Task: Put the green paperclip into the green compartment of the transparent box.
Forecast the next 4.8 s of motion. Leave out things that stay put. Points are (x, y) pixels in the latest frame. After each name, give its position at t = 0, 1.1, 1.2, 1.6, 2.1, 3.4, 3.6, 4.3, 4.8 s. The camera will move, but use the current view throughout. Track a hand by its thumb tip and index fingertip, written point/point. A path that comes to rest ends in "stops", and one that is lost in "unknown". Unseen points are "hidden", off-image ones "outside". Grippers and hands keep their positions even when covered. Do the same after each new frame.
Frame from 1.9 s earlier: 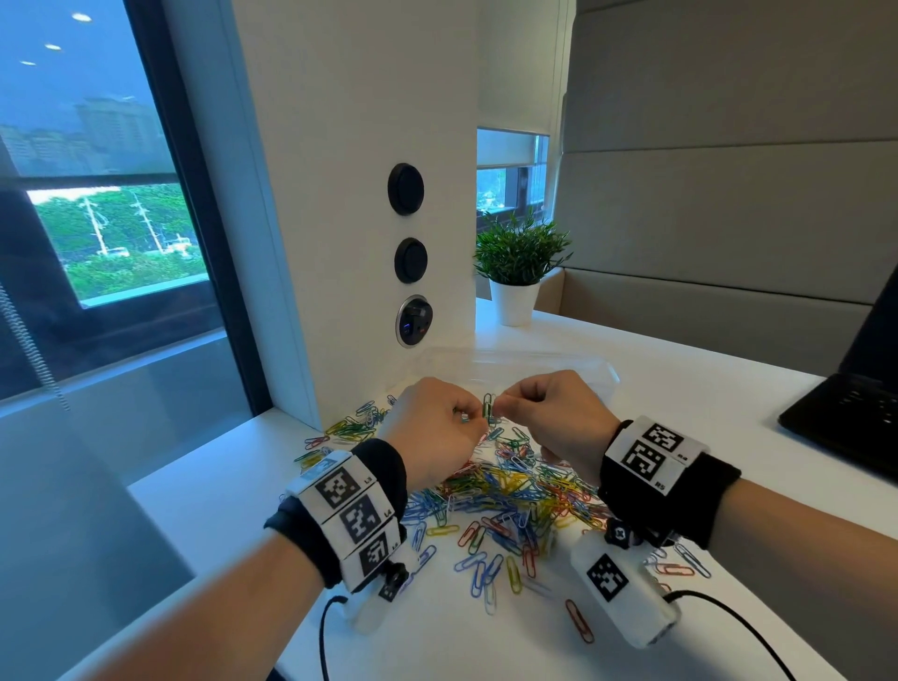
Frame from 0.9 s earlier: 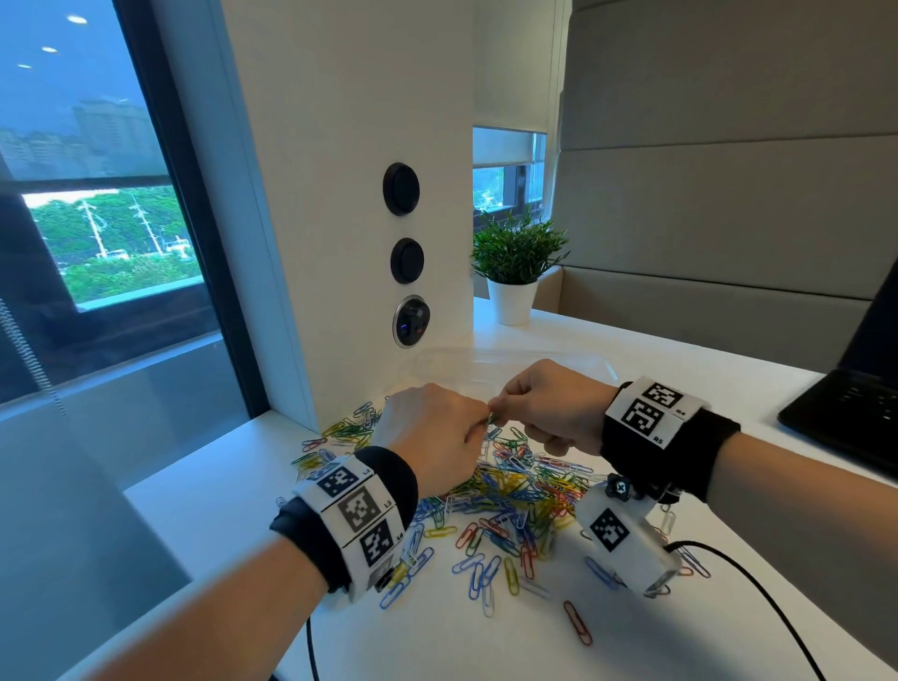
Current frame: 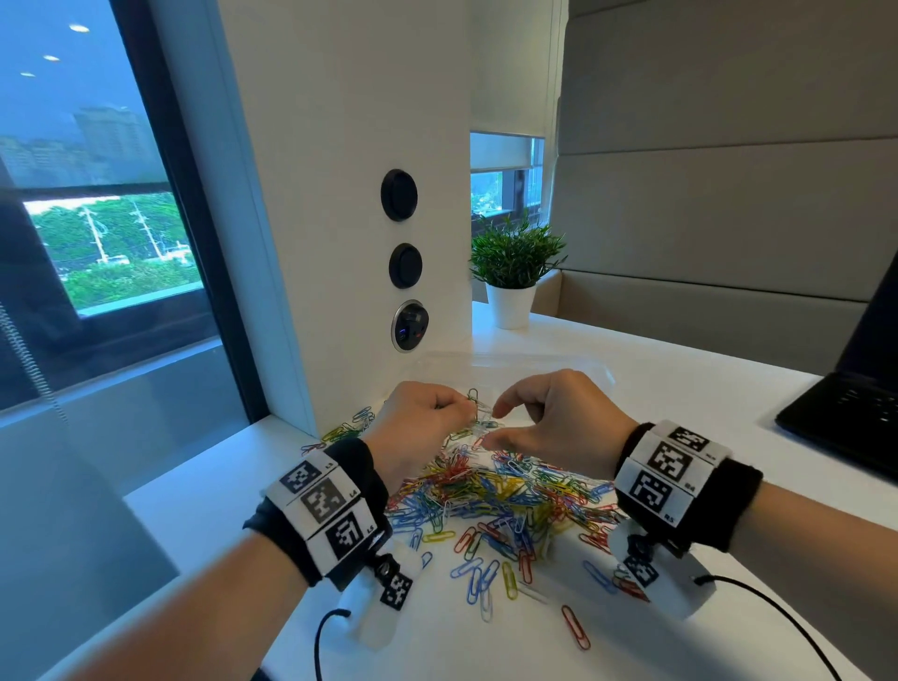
green paperclip: (473, 397) (495, 414) (494, 414) (485, 407) (409, 384) hidden hidden hidden hidden
left hand: (474, 402)/(481, 420) (488, 416)/(490, 435) (487, 414)/(491, 434) (472, 404)/(475, 427) (412, 395)/(389, 402) (462, 483)/(459, 481) (454, 476)/(454, 479) (449, 475)/(446, 480) (461, 478)/(463, 478)
right hand: (480, 433)/(492, 416) (504, 405)/(510, 437) (502, 412)/(509, 440) (515, 408)/(508, 434) (534, 434)/(536, 451) (495, 469)/(491, 470) (497, 476)/(492, 478) (507, 480)/(502, 477) (502, 495)/(495, 496)

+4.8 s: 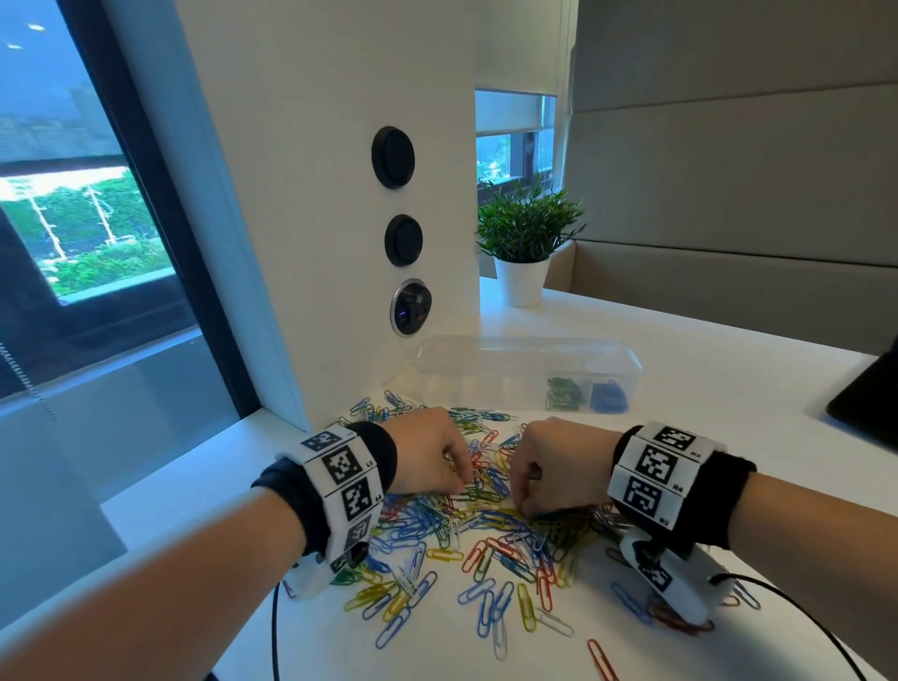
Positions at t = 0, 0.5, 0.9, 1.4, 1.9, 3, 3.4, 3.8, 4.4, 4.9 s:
bunch of green paperclips: hidden hidden hidden (443, 418) (478, 419) hidden hidden hidden hidden hidden
linked green paperclips: hidden hidden hidden hidden hidden hidden (530, 451) (516, 437) (516, 410) (516, 378)
left hand: (468, 483)/(471, 481) (467, 485)/(461, 489) (464, 450)/(460, 456) (462, 407)/(451, 423) (473, 415)/(468, 423) (493, 395)/(498, 409) (522, 444)/(520, 441) (505, 432)/(498, 436) (504, 402)/(500, 411) (496, 378)/(491, 388)
right hand: (515, 502)/(508, 503) (491, 488)/(487, 488) (507, 468)/(519, 481) (602, 409)/(608, 408) (601, 424)/(606, 426) (569, 413)/(561, 424) (547, 434)/(540, 437) (538, 445)/(540, 444) (552, 415)/(560, 422) (572, 393)/(586, 396)

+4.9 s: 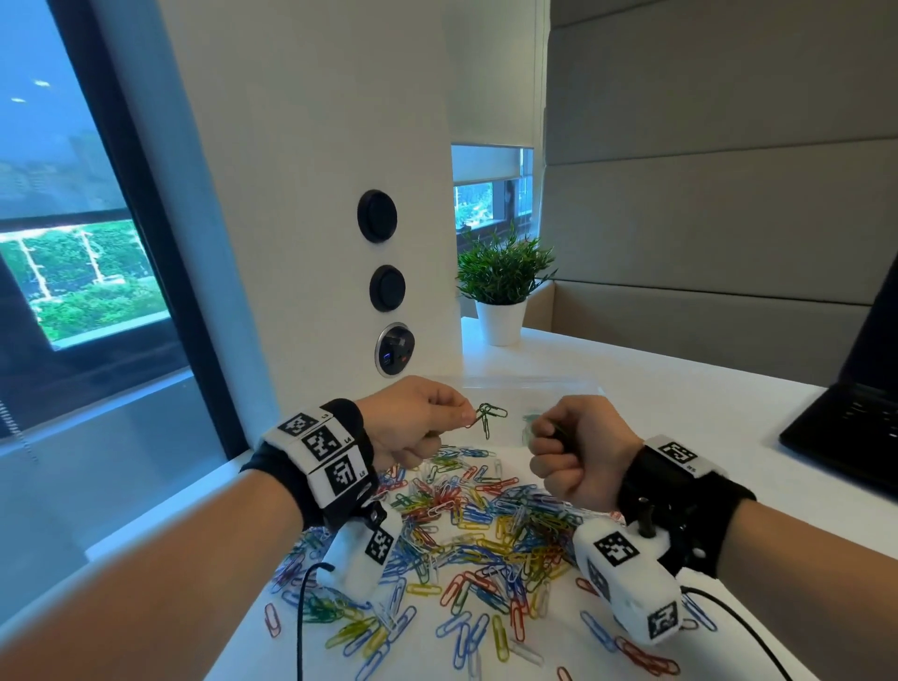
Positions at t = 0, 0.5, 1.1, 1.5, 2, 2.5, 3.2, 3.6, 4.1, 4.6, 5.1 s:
bunch of green paperclips: hidden hidden hidden hidden (464, 366) (500, 381) (529, 395) hidden hidden hidden hidden
linked green paperclips: (488, 416) (467, 404) (475, 403) (474, 391) (529, 370) (534, 407) hidden hidden hidden hidden hidden
left hand: (470, 416)/(466, 426) (446, 405)/(445, 416) (455, 400)/(453, 411) (446, 399)/(447, 402) (472, 339)/(479, 361) (503, 354)/(516, 369) (522, 339)/(527, 378) (506, 372)/(514, 368) (503, 543)/(503, 521) (508, 563)/(509, 551) (511, 545)/(508, 550)
right hand: (540, 429)/(552, 431) (537, 407)/(502, 438) (489, 407)/(481, 421) (486, 393)/(475, 396) (537, 369)/(544, 377) (562, 344)/(547, 360) (573, 402)/(554, 402) (582, 409)/(559, 403) (596, 531)/(580, 516) (568, 564)/(548, 558) (562, 570)/(554, 568)

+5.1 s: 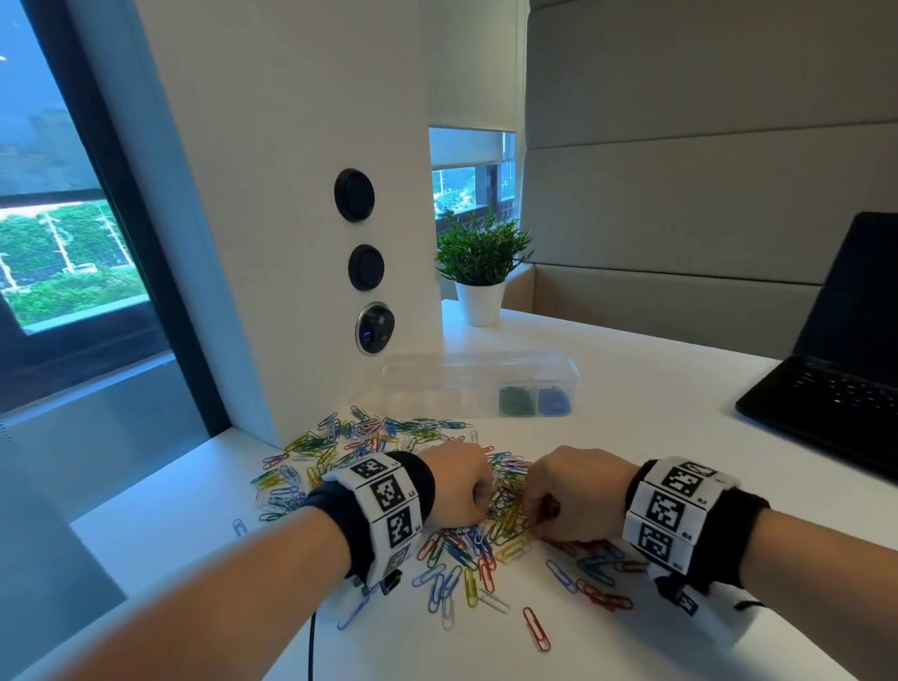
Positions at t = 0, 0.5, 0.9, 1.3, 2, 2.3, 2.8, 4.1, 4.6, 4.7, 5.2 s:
left hand: (484, 505)/(481, 511) (467, 492)/(472, 502) (505, 535)/(503, 541) (506, 553)/(508, 545) (492, 530)/(466, 538) (474, 505)/(447, 517) (463, 490)/(447, 492) (456, 498)/(454, 492) (463, 504)/(465, 494) (465, 503)/(460, 499) (448, 465)/(441, 477)
right hand: (531, 525)/(524, 525) (541, 542)/(529, 541) (542, 533)/(537, 531) (540, 500)/(532, 510) (522, 509)/(514, 516) (516, 525)/(499, 515) (516, 519)/(505, 511) (514, 509)/(504, 509) (521, 523)/(512, 518) (520, 526)/(511, 519) (522, 517)/(510, 511)

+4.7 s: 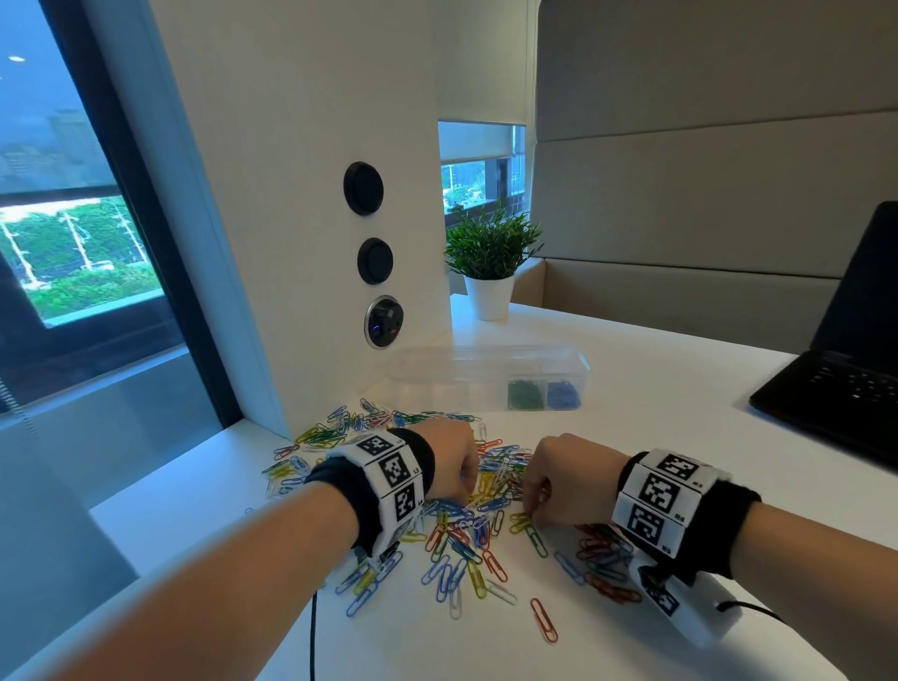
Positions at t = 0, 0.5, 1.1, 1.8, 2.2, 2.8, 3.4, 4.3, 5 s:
small bunch of yellow paperclips: hidden hidden hidden hidden (539, 446) hidden hidden hidden (540, 412)
left hand: (473, 495)/(468, 491) (456, 457)/(450, 469) (454, 428)/(442, 428) (469, 494)/(465, 491) (451, 478)/(438, 488) (413, 418)/(409, 415) (439, 390)/(419, 403) (473, 477)/(471, 476) (479, 488)/(472, 490)
right hand: (528, 518)/(520, 511) (531, 510)/(519, 503) (526, 508)/(523, 510) (533, 512)/(532, 514) (542, 461)/(561, 460) (507, 439)/(518, 444) (519, 474)/(519, 476) (506, 484)/(505, 483) (551, 422)/(545, 419)

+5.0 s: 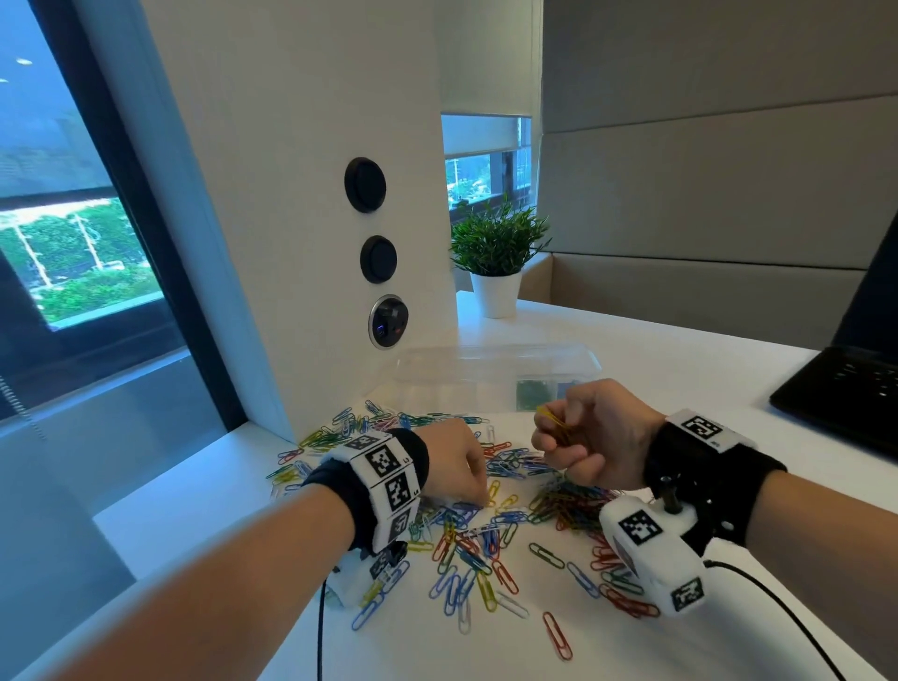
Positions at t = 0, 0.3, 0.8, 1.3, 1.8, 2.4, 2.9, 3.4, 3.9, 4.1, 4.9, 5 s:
bunch of yellow paperclips: hidden hidden (444, 415) hidden hidden hidden hidden hidden hidden (475, 440) hidden hidden
small bunch of yellow paperclips: (550, 417) hidden hidden hidden hidden hidden hidden hidden hidden (592, 455) hidden hidden
left hand: (487, 494)/(480, 496) (474, 494)/(468, 500) (451, 409)/(453, 407) (511, 482)/(491, 487) (513, 492)/(496, 484) (492, 482)/(480, 487) (494, 474)/(484, 479) (495, 487)/(484, 489) (494, 471)/(473, 481) (483, 433)/(467, 431) (510, 463)/(501, 483) (513, 470)/(505, 481)
right hand: (562, 427)/(556, 425) (540, 429)/(557, 429) (566, 467)/(565, 484) (568, 456)/(556, 477) (579, 475)/(569, 500) (553, 512)/(567, 509) (552, 481)/(557, 488) (548, 493)/(551, 488) (557, 474)/(570, 486) (582, 459)/(603, 458) (567, 475)/(603, 498) (569, 484)/(606, 502)

